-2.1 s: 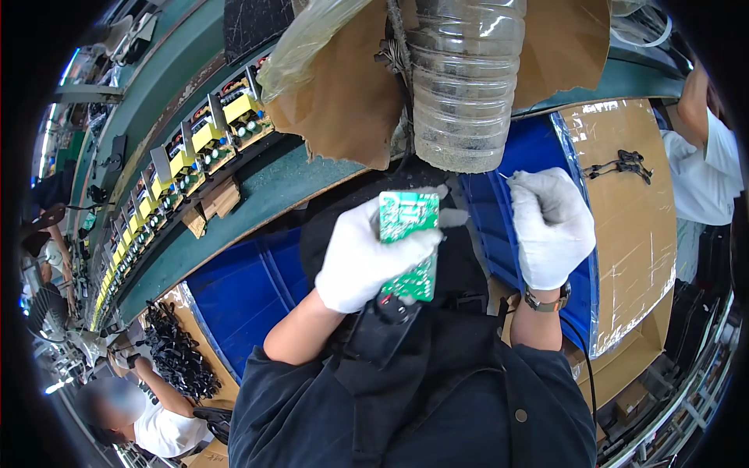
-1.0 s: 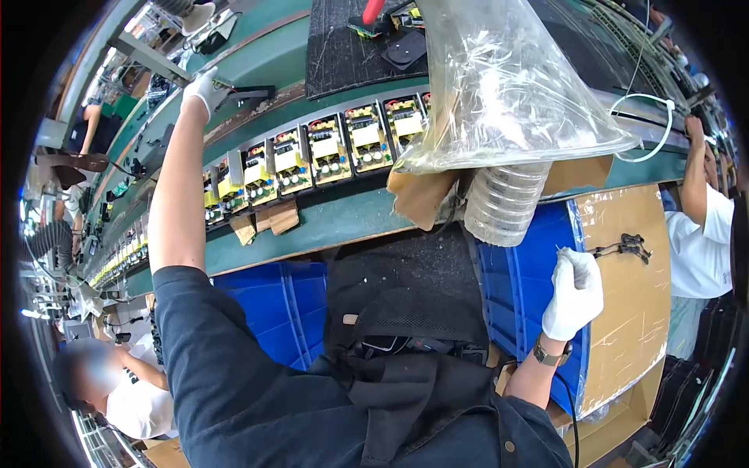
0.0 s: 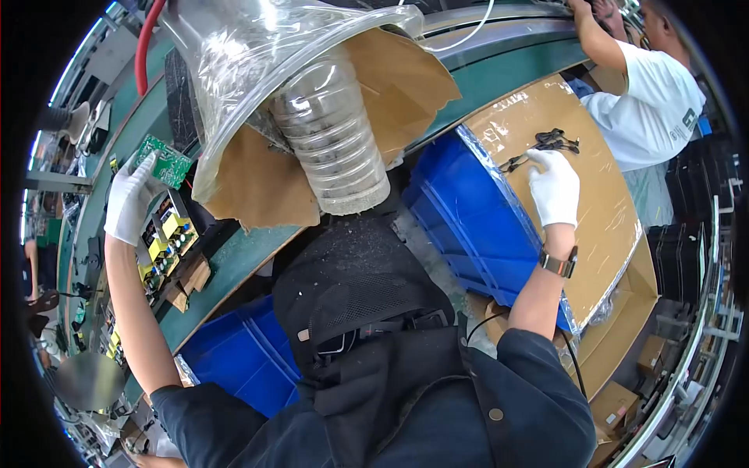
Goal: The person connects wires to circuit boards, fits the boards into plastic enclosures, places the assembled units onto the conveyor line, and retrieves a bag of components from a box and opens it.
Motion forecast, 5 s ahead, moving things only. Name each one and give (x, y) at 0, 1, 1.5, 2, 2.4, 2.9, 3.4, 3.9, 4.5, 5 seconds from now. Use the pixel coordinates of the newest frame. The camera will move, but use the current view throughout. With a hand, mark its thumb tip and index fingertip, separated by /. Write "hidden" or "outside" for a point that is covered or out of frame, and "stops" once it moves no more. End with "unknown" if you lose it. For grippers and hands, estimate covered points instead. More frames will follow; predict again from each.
green circuit board with black case: (163, 163) (297, 328) (334, 315) (335, 309) (341, 310) (344, 308) (338, 307) (353, 259) (350, 246) (351, 245)
bundled black cable: (545, 145) (430, 244) (369, 283) (364, 285) (366, 285) (367, 282) (364, 269) hidden hidden hidden
thin solder wire: hidden hidden hidden hidden hidden (388, 260) hidden hidden (373, 215) (370, 214)
left hand: (148, 154)/(155, 144) (263, 302)/(314, 278) (305, 289)/(353, 287) (308, 275)/(367, 264) (310, 276)/(362, 264) (317, 283)/(366, 266) (343, 298)/(371, 254) (369, 248)/(371, 223) (366, 231)/(364, 220) (366, 229)/(365, 218)
right hand: (535, 164)/(530, 153) (426, 260)/(426, 239) (378, 292)/(368, 276) (375, 295)/(364, 281) (376, 296)/(365, 281) (374, 294)/(369, 275) (394, 264)/(375, 244) (419, 237)/(417, 217) (394, 219)/(390, 211) (390, 216)/(386, 209)

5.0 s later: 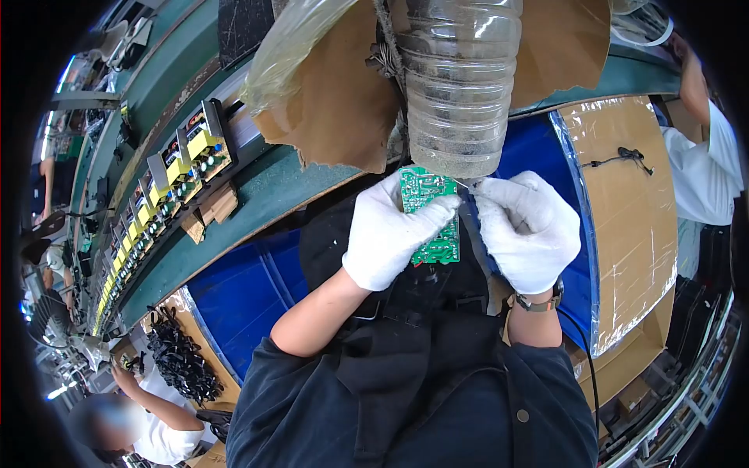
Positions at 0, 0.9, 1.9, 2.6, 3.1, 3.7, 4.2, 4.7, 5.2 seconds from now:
green circuit board with black case: (431, 215) (428, 222) (428, 229) (125, 376) (140, 74) (146, 81) stops
green circuit board with black case: (202, 140) (202, 140) (202, 140) (202, 140) (202, 140) (202, 140) (184, 111) (102, 150) (353, 275)
bundled black cable: (628, 154) (628, 154) (628, 154) (628, 154) (628, 154) (628, 154) (624, 163) (576, 197) (466, 249)
thin solder wire: (462, 185) (462, 184) (465, 186) hidden hidden hidden hidden hidden (476, 228)
left hand: (451, 200)/(448, 185) (451, 213)/(443, 186) (448, 218)/(443, 186) (108, 399)/(134, 358) (136, 75)/(136, 69) (202, 139)/(190, 80) (172, 121)/(171, 93) (101, 134)/(112, 108) (313, 238)/(384, 216)
right hand: (484, 194)/(486, 185) (481, 192)/(483, 184) (482, 188)/(483, 185) (553, 191)/(557, 182) (557, 193)/(559, 184) (600, 177)/(600, 163) (598, 168)/(599, 162) (565, 198)/(565, 190) (467, 255)/(466, 239)

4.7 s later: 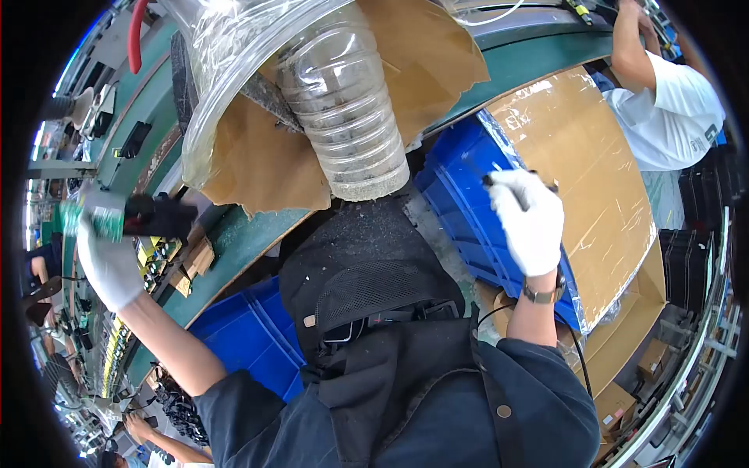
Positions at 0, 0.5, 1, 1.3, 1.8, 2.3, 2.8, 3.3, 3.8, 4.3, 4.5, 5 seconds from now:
green circuit board with black case: (94, 220) (311, 300) (339, 299) (344, 298) (344, 297) (341, 303) (353, 276) (371, 238) (373, 236) (373, 237) (374, 240) (274, 334)
bundled black cable: (515, 185) (407, 260) (388, 272) (387, 272) (384, 282) (384, 264) hidden hidden hidden hidden hidden (303, 266)
thin solder wire: hidden (404, 238) (389, 250) (392, 250) (388, 259) (391, 235) (431, 197) (391, 207) (386, 202) (383, 200) (410, 194) (472, 184)
left hand: (92, 207)/(96, 183) (270, 273)/(329, 245) (305, 264)/(369, 247) (309, 266)/(366, 255) (307, 272)/(361, 247) (311, 294)/(366, 253) (371, 262)/(366, 223) (380, 222)/(378, 210) (383, 219)/(375, 207) (384, 220)/(377, 208) (381, 223)/(377, 211) (274, 330)/(283, 268)
right hand: (493, 189)/(492, 182) (402, 263)/(396, 249) (387, 276)/(379, 266) (387, 278)/(378, 267) (380, 287)/(377, 271) (384, 272)/(377, 257) (421, 239)/(418, 221) (414, 210)/(410, 204) (408, 206)/(405, 200) (399, 205)/(394, 200) (400, 207)/(396, 202) (480, 190)/(478, 181)

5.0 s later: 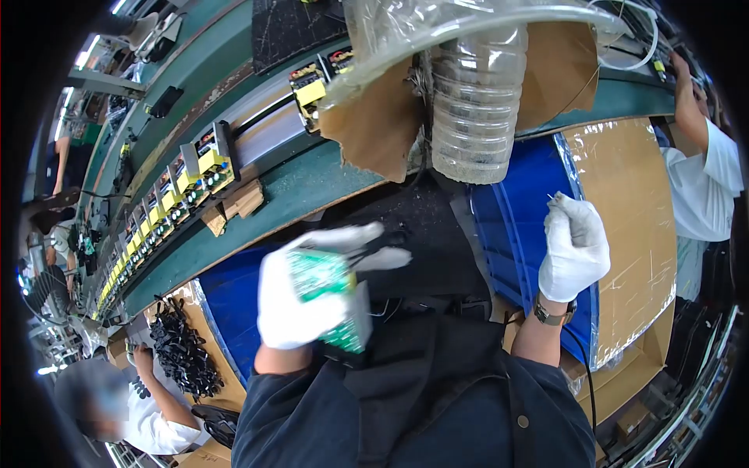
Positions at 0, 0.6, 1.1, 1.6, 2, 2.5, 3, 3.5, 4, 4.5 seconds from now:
green circuit board with black case: (330, 295) (140, 55) (185, 78) hidden hidden hidden hidden hidden hidden hidden
bundled black cable: hidden hidden hidden hidden hidden hidden (439, 195) (493, 252) hidden hidden
left hand: (351, 289)/(365, 226) (138, 58)/(141, 43) (169, 64)/(175, 64) (180, 114)/(176, 98) (175, 120)/(173, 103) (147, 143)/(156, 113) (123, 166)/(131, 136) (371, 288)/(373, 284) (404, 283)/(404, 290) (401, 290)/(399, 276)
right hand: (556, 206)/(558, 196) (578, 213)/(582, 202) (594, 219)/(598, 211) (596, 226)/(599, 217) (590, 225)/(594, 214) (481, 224)/(473, 222) (440, 187)/(441, 193) (498, 260)/(493, 265) (463, 322)/(467, 310) (537, 346)/(535, 337)

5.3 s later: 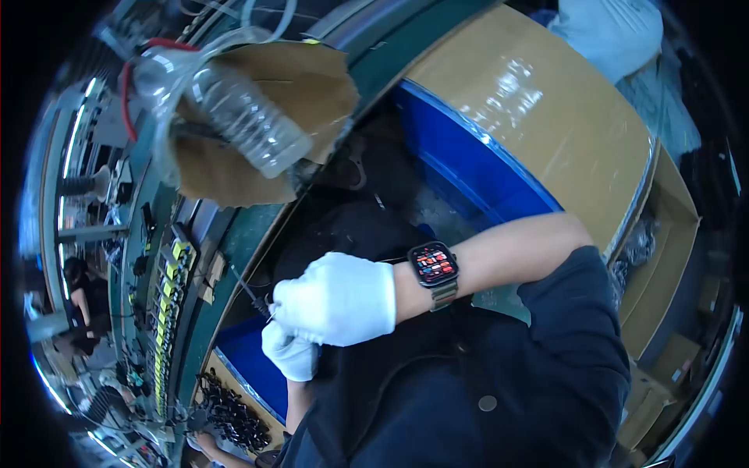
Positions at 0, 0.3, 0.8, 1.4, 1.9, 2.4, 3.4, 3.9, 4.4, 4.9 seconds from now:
green circuit board with black case: hidden hidden (121, 141) (206, 101) (145, 183) (287, 292) (210, 252) (256, 255) stops
bundled black cable: (262, 307) (281, 321) (307, 265) (345, 203) (344, 212) (321, 223) (312, 222) (296, 230) (297, 231) (306, 224)
thin solder wire: hidden hidden (295, 248) (322, 218) (342, 197) (317, 207) (314, 203) (310, 205) (307, 206) (303, 207)
left hand: (306, 319)/(298, 310) (275, 304)/(275, 290) (155, 234)/(168, 224) (206, 93)/(198, 103) (143, 166)/(143, 157) (318, 297)/(322, 279) (234, 266)/(253, 237) (260, 240)/(297, 221) (257, 238)/(296, 215) (262, 239)/(299, 212)
right hand: (303, 328)/(299, 315) (314, 321)/(304, 315) (316, 273)/(307, 265) (347, 207)/(347, 201) (344, 217)/(343, 210) (321, 230)/(320, 230) (315, 230)/(304, 213) (304, 236)/(291, 223) (303, 238)/(292, 223) (312, 232)/(299, 217)

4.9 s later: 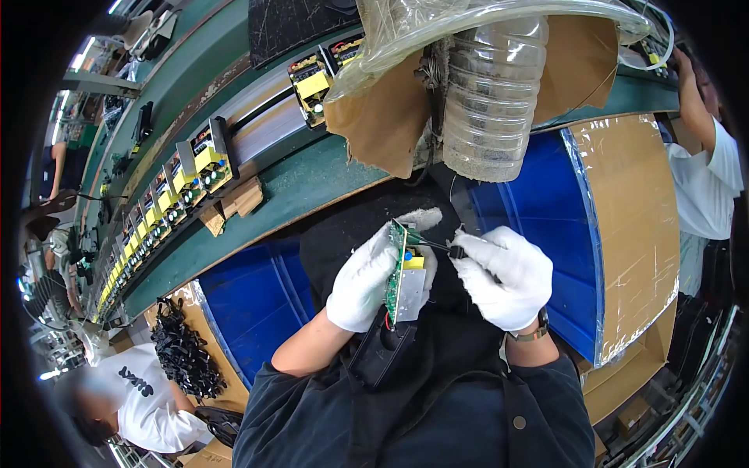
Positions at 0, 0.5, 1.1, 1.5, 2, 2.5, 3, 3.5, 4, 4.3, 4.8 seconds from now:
green circuit board with black case: (405, 274) (404, 273) (443, 230) (453, 219) (457, 218) (458, 217) (454, 222) (455, 221) (454, 223) (446, 235) (225, 333)
bundled black cable: (458, 252) (454, 238) hidden hidden hidden hidden hidden hidden hidden hidden (274, 284)
thin solder wire: (463, 228) (464, 209) (517, 206) (501, 194) (504, 194) (496, 189) (498, 188) (490, 189) (486, 189) (539, 173) hidden
left hand: (393, 243)/(429, 213) (394, 253)/(442, 231) (461, 218)/(466, 197) (471, 206)/(471, 196) (477, 206)/(475, 191) (478, 206)/(475, 191) (476, 212)/(472, 193) (477, 211)/(468, 186) (478, 214)/(468, 184) (469, 229)/(457, 187) (206, 326)/(233, 260)
right hand: (454, 260)/(457, 241) (455, 251)/(458, 220) (519, 240)/(534, 220) (516, 213)/(521, 205) (521, 210)/(521, 204) (509, 207)/(510, 197) (515, 203)/(517, 195) (505, 202)/(506, 193) (500, 198)/(501, 189) (538, 182)/(541, 171) (575, 135)/(570, 133)

